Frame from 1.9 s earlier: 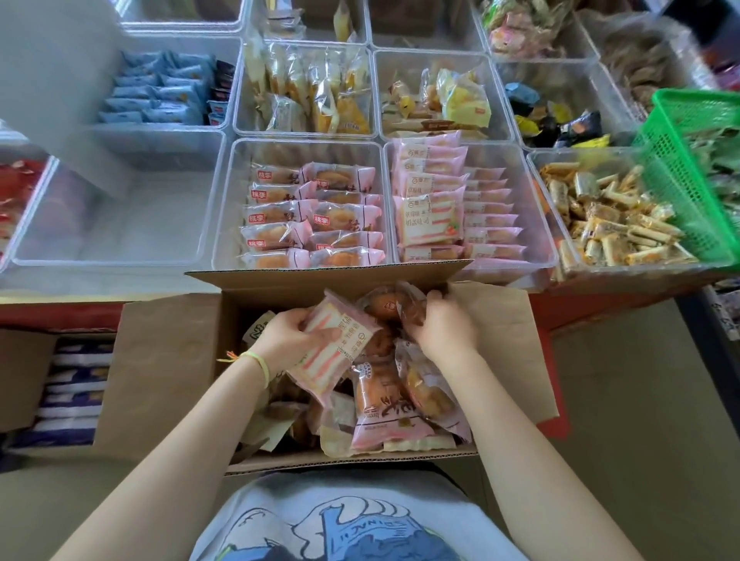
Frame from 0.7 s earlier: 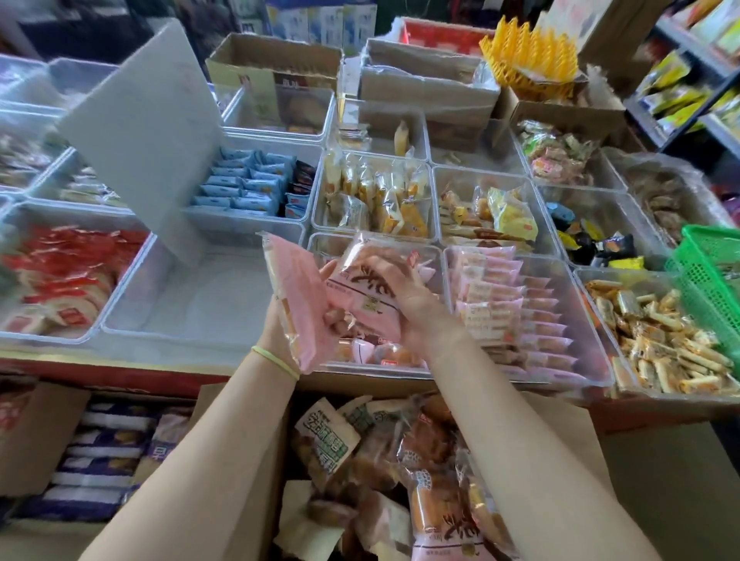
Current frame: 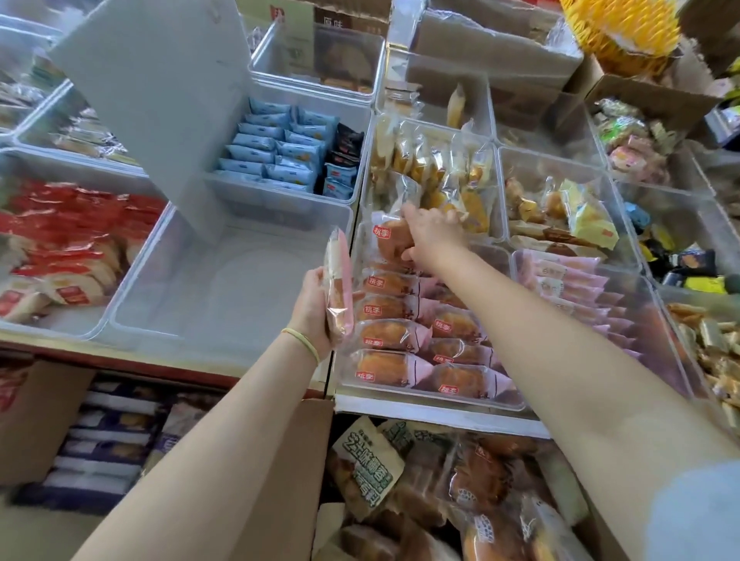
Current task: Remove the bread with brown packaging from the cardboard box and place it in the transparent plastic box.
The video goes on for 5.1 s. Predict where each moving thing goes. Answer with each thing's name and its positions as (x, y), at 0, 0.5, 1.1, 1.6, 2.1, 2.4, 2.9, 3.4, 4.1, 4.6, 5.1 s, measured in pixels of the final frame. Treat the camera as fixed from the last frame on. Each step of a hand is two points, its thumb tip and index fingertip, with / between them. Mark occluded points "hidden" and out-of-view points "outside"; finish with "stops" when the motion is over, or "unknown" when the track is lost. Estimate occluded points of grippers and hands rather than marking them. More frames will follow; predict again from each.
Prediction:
pink striped sandwich cake packet: (339, 286) (350, 289) (511, 287) (615, 332) (574, 379) (573, 367) stops
brown bread in pink wrapper: (553, 537) (553, 537) (553, 537) (553, 537) (553, 537) (553, 537) outside (663, 444) (615, 398) (536, 354) (463, 278)
left hand: (332, 271)/(360, 281) (335, 272)/(361, 286) (502, 274)/(492, 272) (586, 368)/(570, 365) (624, 386)/(618, 392) (605, 493)/(600, 519) (539, 499)/(536, 476) (627, 479)/(611, 439) (636, 437)/(703, 396) (524, 366)/(489, 312) (423, 294)/(410, 285)
right hand: (402, 253)/(405, 215) (396, 255)/(400, 214) (551, 265)/(535, 278) (674, 366)/(660, 332) (636, 356)/(635, 344) (670, 469)/(687, 510) (538, 528)/(532, 531) outside outside/(653, 387) (621, 404)/(606, 338) (448, 308)/(453, 287)

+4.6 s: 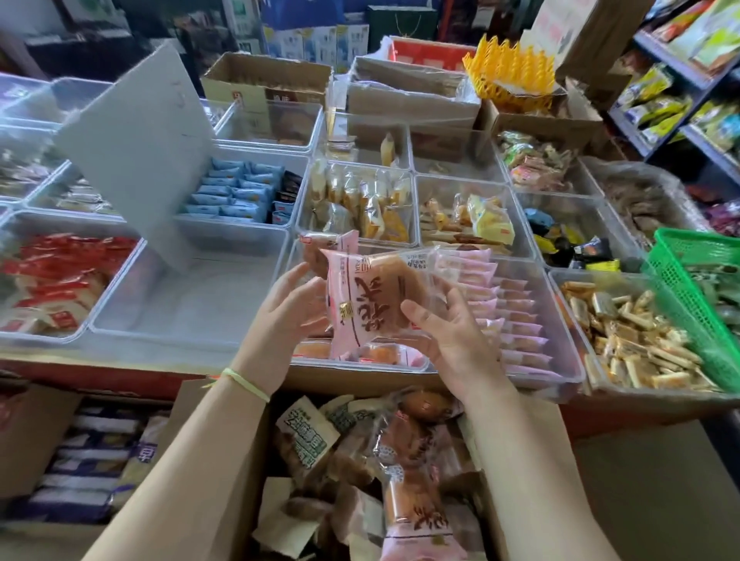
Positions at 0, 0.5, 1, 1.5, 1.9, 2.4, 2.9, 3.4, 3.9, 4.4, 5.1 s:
brown bread in pink wrapper: (379, 298) (343, 260) (322, 270) (317, 269) (320, 263) stops
brown bread in pink wrapper: (416, 515) (416, 515) (416, 515) (416, 515) (416, 515) (412, 514) (405, 473) (342, 364) (334, 265) (314, 292) (314, 293)
left hand: (326, 284)/(323, 263) (304, 268)/(304, 268) (293, 324)/(283, 308) (292, 326)/(286, 300) (309, 347)/(306, 373) (366, 417)/(369, 431) (370, 407)/(367, 405) (311, 328)/(343, 330) (307, 345)/(295, 331) (316, 359)/(303, 356) (316, 354)/(302, 372)
right hand: (405, 310)/(416, 278) (315, 273)/(330, 264) (340, 270)/(338, 238) (333, 271)/(328, 248) (325, 358)/(332, 385) (382, 485)/(404, 451) (379, 443)/(393, 415) (362, 367)/(381, 332) (331, 287)/(353, 266) (323, 300)/(344, 280) (351, 426)/(360, 446)

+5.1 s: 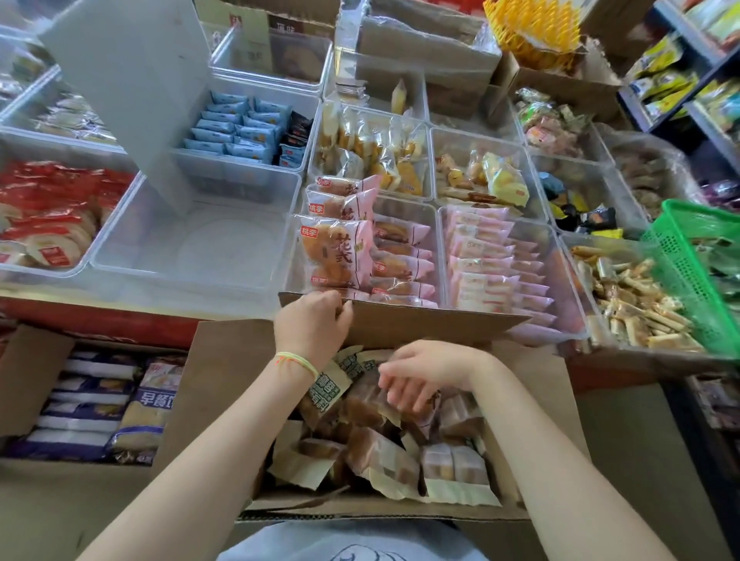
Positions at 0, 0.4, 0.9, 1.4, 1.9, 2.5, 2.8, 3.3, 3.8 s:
brown bread in pink wrapper: (419, 414) (397, 395) (410, 402) (358, 233) (339, 275) stops
brown bread in pink wrapper: (436, 357) (436, 357) (436, 357) (436, 357) (436, 357) (436, 357) (435, 357) (426, 369) (452, 361)
left hand: (346, 298)/(331, 316) (374, 346)/(374, 345) (418, 367)/(406, 357) (351, 235)/(323, 211) (329, 270)/(307, 266) (397, 276)/(397, 293) (419, 352)/(421, 362) (413, 363)/(407, 358) (457, 323)/(433, 329)
right hand: (382, 368)/(388, 389) (397, 419)/(421, 384) (403, 393)/(414, 372) (372, 242)/(383, 207) (364, 259)/(371, 245) (410, 304)/(410, 334) (446, 368)/(447, 359) (442, 369)/(438, 362) (462, 310)/(462, 316)

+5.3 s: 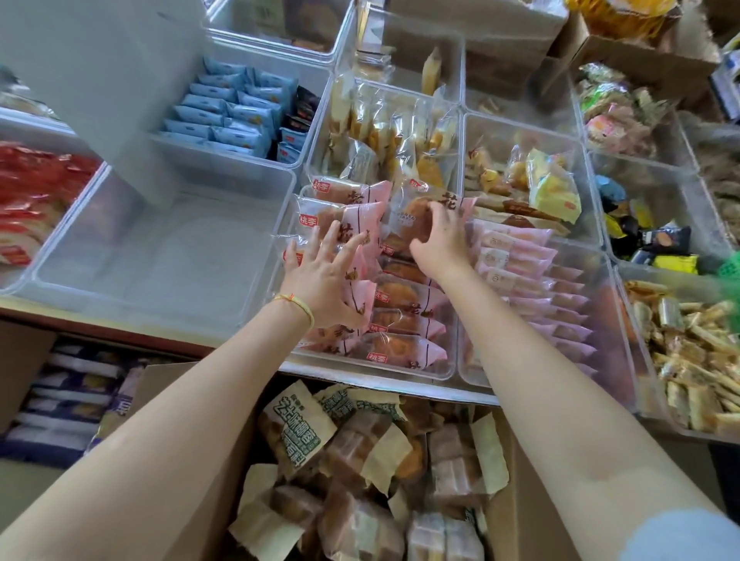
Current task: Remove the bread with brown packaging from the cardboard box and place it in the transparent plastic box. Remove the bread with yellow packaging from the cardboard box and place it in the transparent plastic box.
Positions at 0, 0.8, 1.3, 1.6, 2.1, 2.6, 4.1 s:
brown bread in pink wrapper: (327, 257) (327, 257) (348, 266) (344, 276) (324, 271) stops
brown bread in pink wrapper: (341, 307) (407, 305) (422, 252) stops
bread in yellow wrapper with green lettering: (358, 529) (358, 529) (358, 529) (358, 529) (358, 529) (344, 510) outside
left hand: (367, 317)/(362, 229) (333, 254)/(359, 236) (336, 257)/(347, 241) (338, 269)/(345, 254) (362, 413)/(376, 427) (329, 531)/(348, 507) outside
right hand: (419, 239)/(427, 213) (439, 267)/(433, 269) (449, 245)/(472, 228) (412, 279)/(417, 256) (356, 476)/(365, 508) outside/(351, 547) outside

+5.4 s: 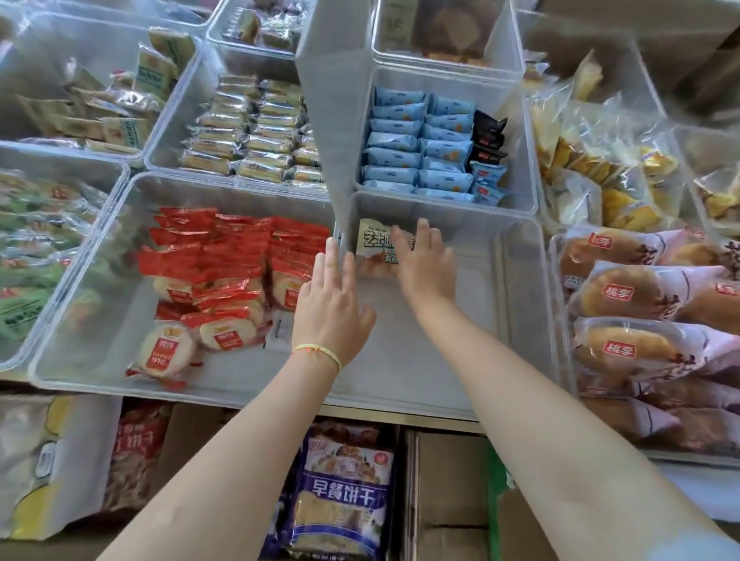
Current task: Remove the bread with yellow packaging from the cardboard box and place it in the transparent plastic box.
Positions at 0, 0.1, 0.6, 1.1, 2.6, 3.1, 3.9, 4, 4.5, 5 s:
bread in yellow wrapper with green lettering: hidden hidden hidden hidden outside outside (410, 317) (398, 312) (380, 281) (383, 280)
left hand: (367, 301)/(345, 248) (366, 300)/(346, 248) (364, 301)/(346, 248) (427, 368)/(424, 350) outside outside/(582, 470) (406, 340)/(381, 283) (386, 329)/(357, 270) (362, 329)/(372, 300) (369, 331)/(373, 309)
right hand: (406, 258)/(399, 226) (399, 276)/(387, 248) (384, 271)/(381, 232) (454, 361)/(474, 399) outside (592, 508)/(580, 483) (407, 373)/(414, 312) (397, 359)/(407, 303) (383, 306)/(402, 264) (413, 358)/(417, 344)

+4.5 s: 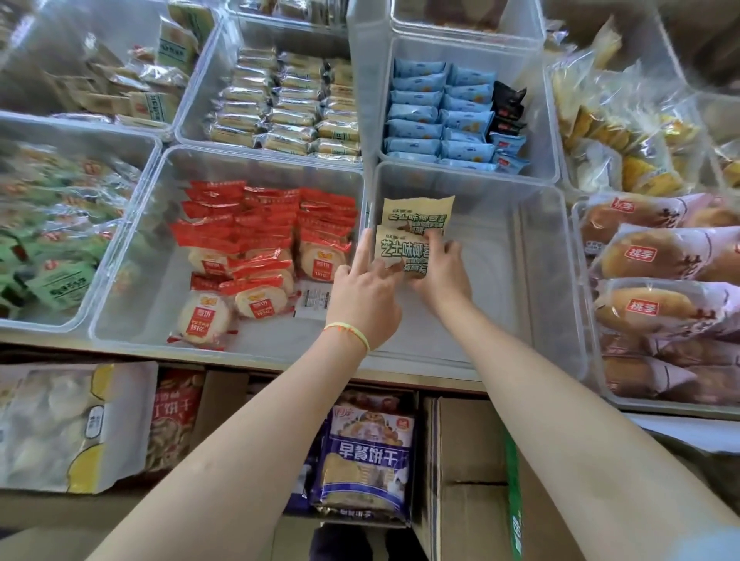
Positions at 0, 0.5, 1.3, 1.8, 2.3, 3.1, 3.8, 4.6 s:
bread in yellow wrapper with green lettering: hidden hidden (637, 465) (605, 480) (629, 472) (619, 493) (437, 326) (425, 303)
left hand: (393, 295)/(401, 268) (402, 295)/(403, 275) (604, 488)/(579, 468) (593, 487)/(576, 462) (595, 485)/(575, 468) outside/(597, 427) (413, 292)/(413, 304) (374, 280)/(368, 249)
right hand: (408, 276)/(425, 235) (446, 319)/(448, 306) (667, 511)/(658, 467) (620, 464)/(610, 452) (638, 458)/(636, 470) (635, 404)/(639, 349) (457, 319)/(452, 309) (434, 289)/(444, 289)

